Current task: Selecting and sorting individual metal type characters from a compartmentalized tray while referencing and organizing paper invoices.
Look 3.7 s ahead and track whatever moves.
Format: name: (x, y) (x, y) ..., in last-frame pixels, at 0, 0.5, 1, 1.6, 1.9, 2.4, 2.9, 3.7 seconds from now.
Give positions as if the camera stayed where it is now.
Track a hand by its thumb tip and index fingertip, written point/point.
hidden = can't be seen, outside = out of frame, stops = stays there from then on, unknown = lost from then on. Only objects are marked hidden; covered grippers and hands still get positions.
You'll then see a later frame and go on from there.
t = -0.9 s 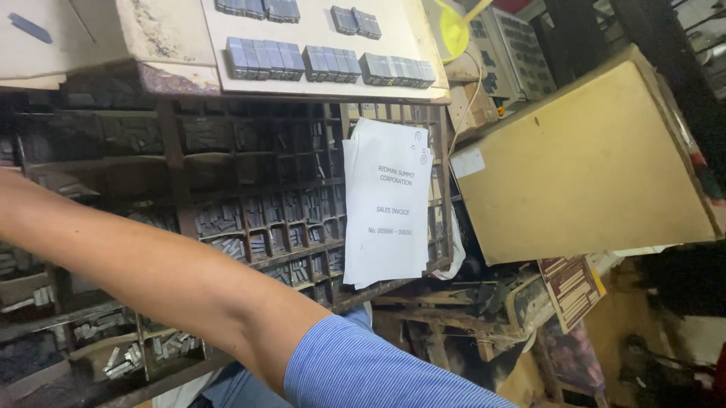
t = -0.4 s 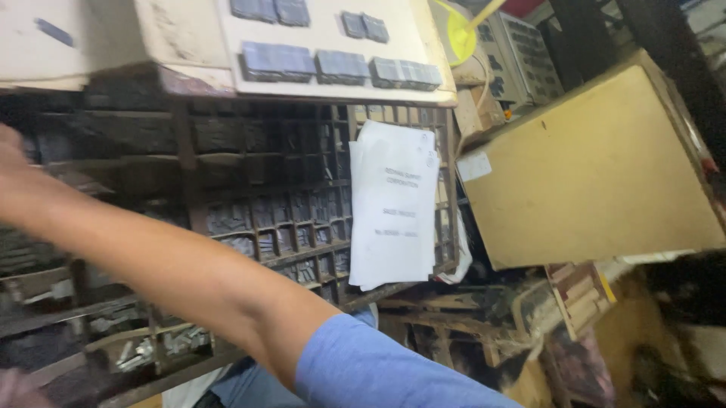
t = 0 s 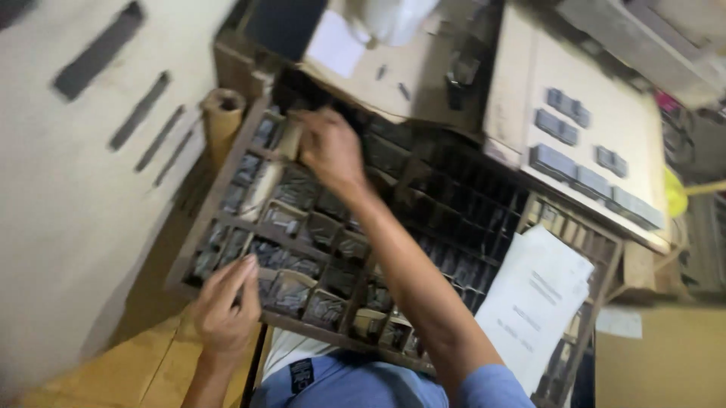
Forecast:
small stack of metal type: hidden (246, 268) (254, 268) (273, 274) (318, 293) (327, 300) (324, 299) (270, 265)
small metal type piece: hidden hidden hidden (311, 241) (332, 273) (340, 290) (331, 295) hidden
left hand: (255, 268)/(252, 261) (248, 268)/(249, 255) (256, 275)/(251, 263) (278, 282)/(272, 272) (320, 298)/(310, 285) (324, 305)/(316, 292) (329, 298)/(323, 276) (270, 272)/(265, 263)
right hand: (300, 127)/(291, 117) (264, 174)/(258, 168) (276, 135)/(277, 137) (316, 239)/(308, 238) (343, 274)/(334, 269) (353, 288)/(341, 280) (332, 286)/(327, 291) (290, 243)/(287, 212)

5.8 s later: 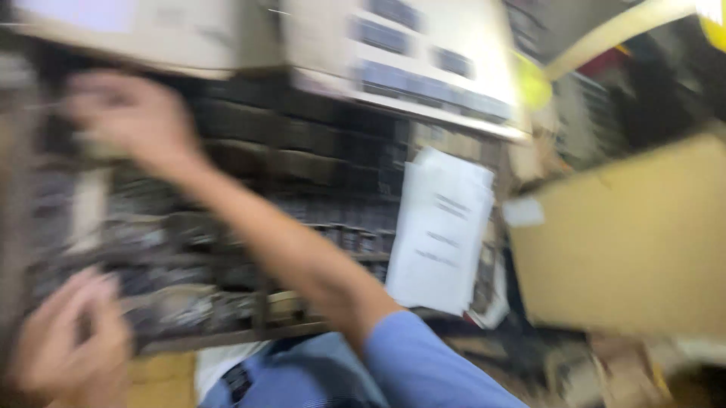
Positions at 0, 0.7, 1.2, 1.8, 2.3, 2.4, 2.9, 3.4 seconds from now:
small stack of metal type: hidden (77, 290) (79, 291) (185, 307) (197, 309) (200, 310) (183, 294) (189, 298)
small metal type piece: hidden hidden hidden (215, 282) (219, 297) (221, 294) (260, 283) (274, 276)
left hand: (93, 300)/(100, 290) (93, 285)/(67, 280) (94, 288)/(71, 282) (186, 306)/(178, 294) (200, 315)/(187, 292) (193, 318)/(187, 295) (186, 297)/(188, 288) (189, 309)/(191, 302)
right hand: (84, 113)/(72, 87) (71, 97)/(86, 95) (76, 173)/(79, 178) (220, 275)/(217, 282) (224, 296)/(216, 288) (224, 298)/(217, 292) (258, 258)/(233, 251) (274, 281)/(257, 253)

